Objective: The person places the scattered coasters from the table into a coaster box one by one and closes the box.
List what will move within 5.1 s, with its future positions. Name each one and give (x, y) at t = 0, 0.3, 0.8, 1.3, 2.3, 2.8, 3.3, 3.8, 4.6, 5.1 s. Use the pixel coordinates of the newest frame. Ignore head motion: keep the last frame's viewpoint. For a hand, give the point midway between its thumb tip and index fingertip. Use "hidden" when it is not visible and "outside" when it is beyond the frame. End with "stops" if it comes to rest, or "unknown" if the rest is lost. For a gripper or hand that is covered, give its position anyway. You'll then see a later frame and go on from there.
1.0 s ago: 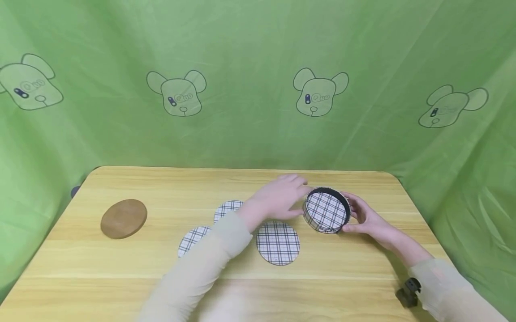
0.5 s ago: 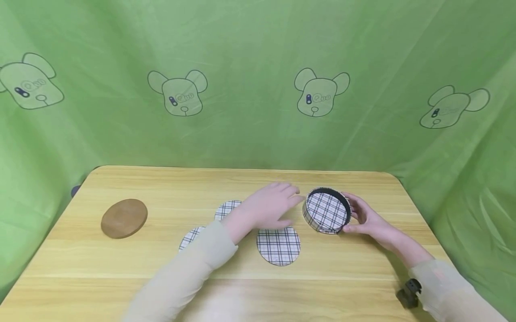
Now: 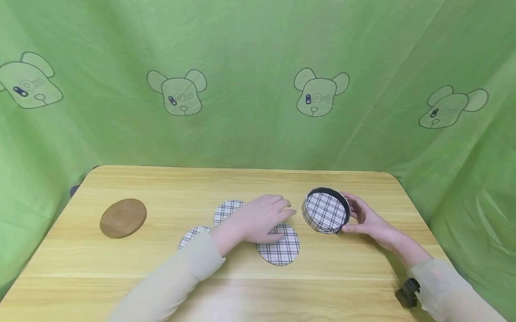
round plaid coaster: (279, 245) (279, 245) (282, 246) (281, 246) (279, 244) (281, 239) (288, 234) (298, 227) (315, 215) (324, 212)
left hand: (302, 222) (298, 230) (299, 244) (298, 246) (295, 244) (298, 237) (305, 232) (314, 225) (328, 215) (337, 211)

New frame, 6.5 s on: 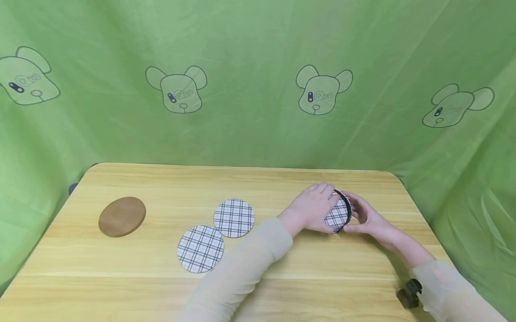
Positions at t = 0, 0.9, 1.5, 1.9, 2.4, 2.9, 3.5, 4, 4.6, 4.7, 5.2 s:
left hand: (347, 212) (348, 212) (348, 212) (344, 212) (336, 210) (326, 209) (307, 213) (289, 219) (270, 222) (267, 222) (259, 218)

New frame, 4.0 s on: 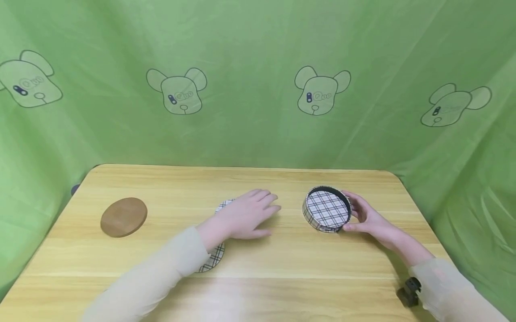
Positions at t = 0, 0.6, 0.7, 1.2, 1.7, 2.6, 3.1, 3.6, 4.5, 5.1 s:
round plaid coaster: (223, 207) (223, 207) (223, 207) (239, 217) (239, 218) (238, 218) (236, 217) (239, 213) (259, 205) (278, 201)
left hand: (289, 218) (270, 222) (267, 222) (259, 218) (255, 219) (255, 218) (253, 216) (256, 212) (275, 204) (293, 201)

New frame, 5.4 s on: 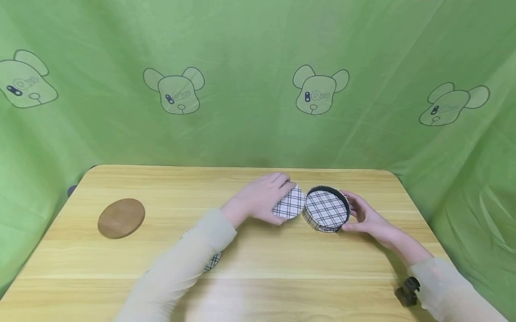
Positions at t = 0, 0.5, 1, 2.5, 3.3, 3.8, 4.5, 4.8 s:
round plaid coaster: (288, 202) (303, 203) (319, 205) (334, 209) (334, 209) (332, 209) stops
left hand: (303, 200) (318, 202) (332, 205) (345, 209) (345, 209) (344, 210) (337, 212) (331, 213)

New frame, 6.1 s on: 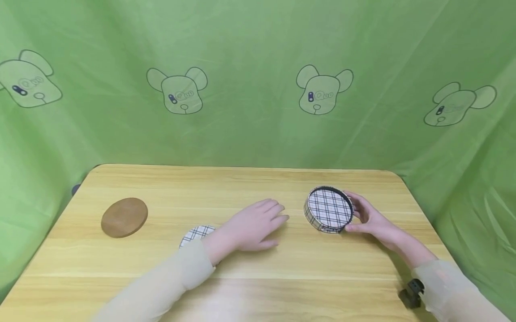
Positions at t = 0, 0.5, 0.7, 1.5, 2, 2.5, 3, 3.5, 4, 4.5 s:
round plaid coaster: (195, 235) (195, 235) (195, 235) (195, 235) (195, 235) (205, 247) (204, 248) (204, 249) (206, 249) (209, 243)
left hand: (296, 228) (275, 234) (268, 235) (241, 239) (228, 242) (223, 246) (220, 250) (220, 249) (221, 249) (224, 244)

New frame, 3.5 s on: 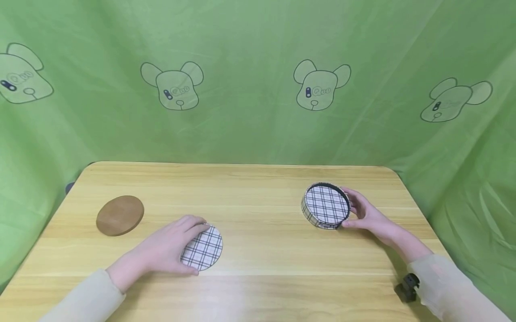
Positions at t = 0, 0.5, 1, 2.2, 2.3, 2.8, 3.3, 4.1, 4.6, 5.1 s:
round plaid coaster: (202, 248) (203, 247) (206, 242) (239, 228) (242, 227) (258, 226) (272, 224) (289, 218) (302, 213) (315, 208)
left hand: (218, 247) (219, 246) (222, 241) (252, 227) (255, 226) (271, 224) (285, 221) (301, 216) (313, 212) (326, 207)

